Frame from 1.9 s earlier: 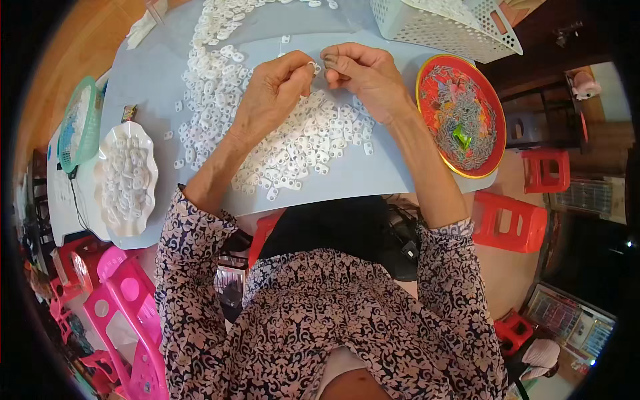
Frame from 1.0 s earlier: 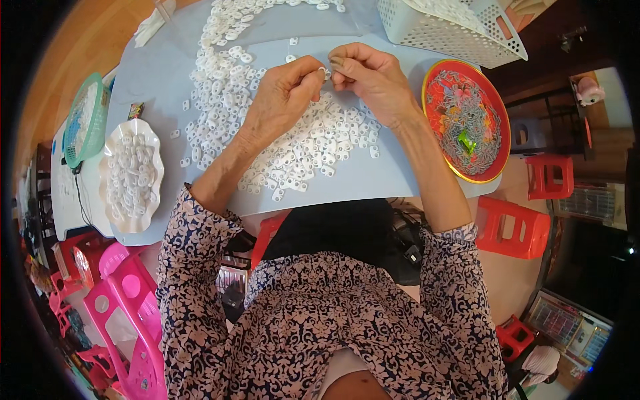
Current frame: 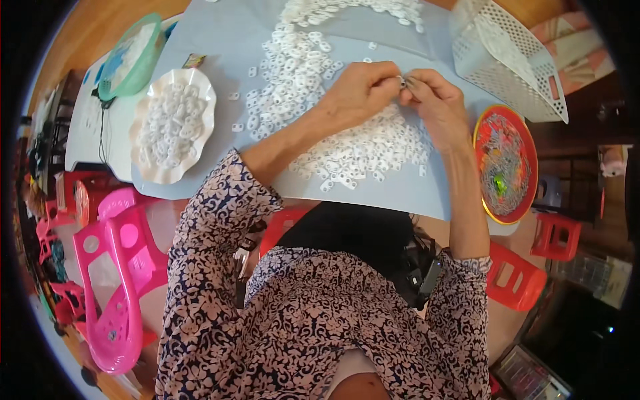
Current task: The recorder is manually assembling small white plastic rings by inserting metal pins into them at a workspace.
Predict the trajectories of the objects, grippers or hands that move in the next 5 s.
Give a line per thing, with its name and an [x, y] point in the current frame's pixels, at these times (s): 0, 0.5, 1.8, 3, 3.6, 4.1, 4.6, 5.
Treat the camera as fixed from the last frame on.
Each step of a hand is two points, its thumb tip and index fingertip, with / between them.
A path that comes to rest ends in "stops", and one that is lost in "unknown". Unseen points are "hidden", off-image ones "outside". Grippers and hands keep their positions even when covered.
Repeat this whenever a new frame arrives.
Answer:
small white plastic ring: [402, 81] [402, 84] [401, 80] [402, 79] [398, 82] [401, 82] [402, 79] [415, 69]
left hand: [393, 85]/[393, 90] [399, 86]/[393, 95] [393, 80]/[390, 94] [399, 84]/[399, 91] [396, 85]/[396, 94] [397, 83]/[397, 93] [398, 82]/[399, 91] [379, 55]/[382, 63]
right hand: [412, 82]/[405, 77] [411, 76]/[408, 67] [408, 76]/[403, 70] [411, 78]/[405, 82] [410, 79]/[403, 82] [412, 78]/[406, 83] [411, 77]/[405, 79] [421, 73]/[416, 72]

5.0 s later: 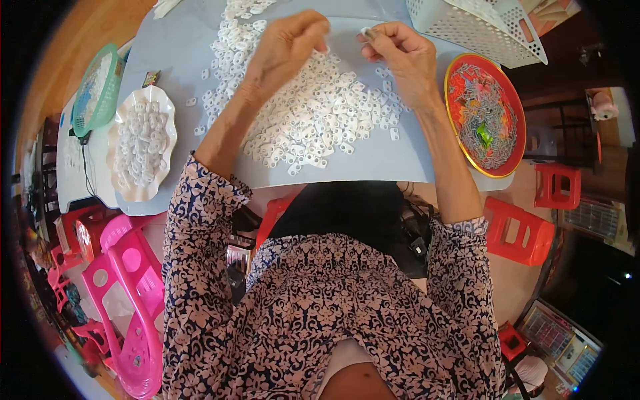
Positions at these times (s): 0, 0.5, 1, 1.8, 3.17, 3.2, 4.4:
small white plastic ring: [365, 33] [375, 32] [365, 39] [370, 33] [357, 50] stops
small white plastic ring: hidden hidden [336, 56] hidden [349, 37] [350, 37] [360, 46]
left hand: [322, 27]/[328, 35] [322, 31]/[321, 29] [324, 56]/[325, 55] [352, 63]/[349, 56] [341, 36]/[348, 42] [341, 36]/[349, 42] [350, 39]/[344, 56]
right hand: [372, 36]/[366, 36] [377, 37]/[373, 33] [369, 40]/[363, 39] [376, 37]/[369, 35] [362, 54]/[358, 34] [362, 54]/[358, 35] [351, 58]/[358, 44]

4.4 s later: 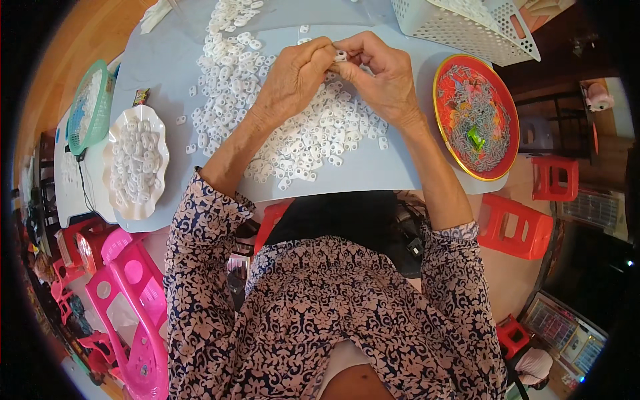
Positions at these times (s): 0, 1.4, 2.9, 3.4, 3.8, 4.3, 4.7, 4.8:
small white plastic ring: [304, 29] [304, 29] [303, 46] [306, 45] [323, 33] stops
left hand: [330, 48]/[325, 65] [251, 13]/[274, 22] [272, 17]/[295, 34] [286, 18]/[303, 35] [316, 40]/[319, 46] [319, 46]/[324, 51] [320, 42]/[326, 46] [317, 39]/[324, 43]
right hand: [332, 68]/[338, 53] outside [329, 37]/[325, 33] [333, 42]/[326, 36] [334, 33]/[329, 33] [333, 39]/[329, 41] [337, 36]/[335, 41] [346, 30]/[343, 35]

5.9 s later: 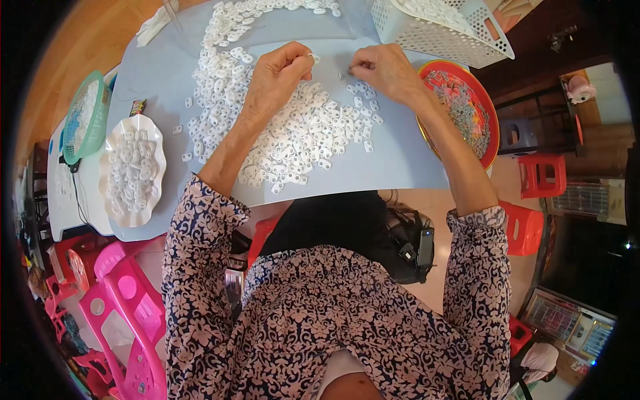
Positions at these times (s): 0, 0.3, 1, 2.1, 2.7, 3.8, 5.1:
small white plastic ring: [314, 58] [315, 59] [317, 59] [299, 47] [297, 45] [314, 63] [322, 58]
left hand: [308, 58]/[311, 64] [309, 60]/[313, 66] [311, 61]/[314, 67] [294, 49]/[300, 51] [292, 48]/[298, 51] [310, 63]/[311, 74] [315, 63]/[317, 70]
right hand: [357, 67]/[358, 62] [371, 51]/[370, 50] [352, 65]/[351, 62] [320, 51]/[319, 56] [319, 61]/[312, 56] [329, 49]/[320, 49] [330, 47]/[327, 58]

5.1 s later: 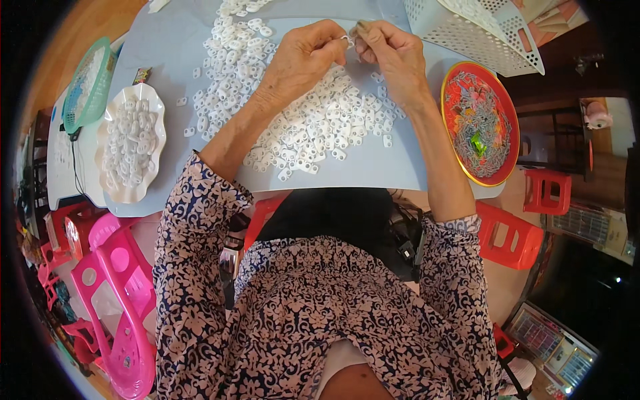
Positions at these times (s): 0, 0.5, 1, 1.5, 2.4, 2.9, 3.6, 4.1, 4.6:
small white plastic ring: [348, 40] [347, 41] [358, 31] [352, 37] [342, 50] [343, 41] [344, 40] [345, 42] [345, 47]
small white plastic ring: hidden hidden [314, 37] [325, 34] [333, 39] [344, 33] [345, 31] [345, 36] [346, 44]
left hand: [340, 44]/[340, 52] [341, 46]/[345, 53] [293, 19]/[298, 19] [319, 39]/[319, 36] [325, 34]/[327, 46] [334, 35]/[336, 52] [337, 28]/[336, 46] [337, 28]/[334, 49] [337, 37]/[329, 58]
right hand: [358, 29]/[353, 41] [354, 35]/[352, 44] [360, 31]/[357, 33] [352, 36]/[349, 34] [346, 48]/[341, 32] [353, 42]/[346, 26] [351, 41]/[347, 25] [338, 51]/[344, 33] [336, 54]/[348, 45]

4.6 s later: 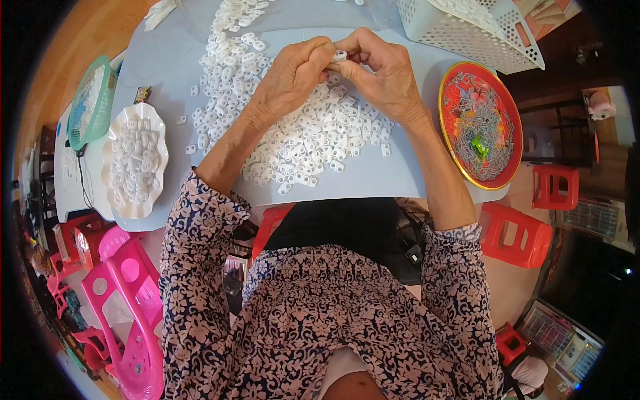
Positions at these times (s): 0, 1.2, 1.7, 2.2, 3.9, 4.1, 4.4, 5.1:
left hand: [330, 47]/[325, 69] [303, 25]/[305, 52] [308, 29]/[308, 55] [318, 41]/[316, 56] [347, 55]/[353, 57] [349, 54]/[353, 56] [351, 58]/[356, 59] [347, 62]/[342, 74]
right hand: [331, 64]/[343, 55] [441, 5]/[441, 3] [362, 68]/[363, 65] [371, 53]/[372, 52] [367, 58]/[363, 46] stops

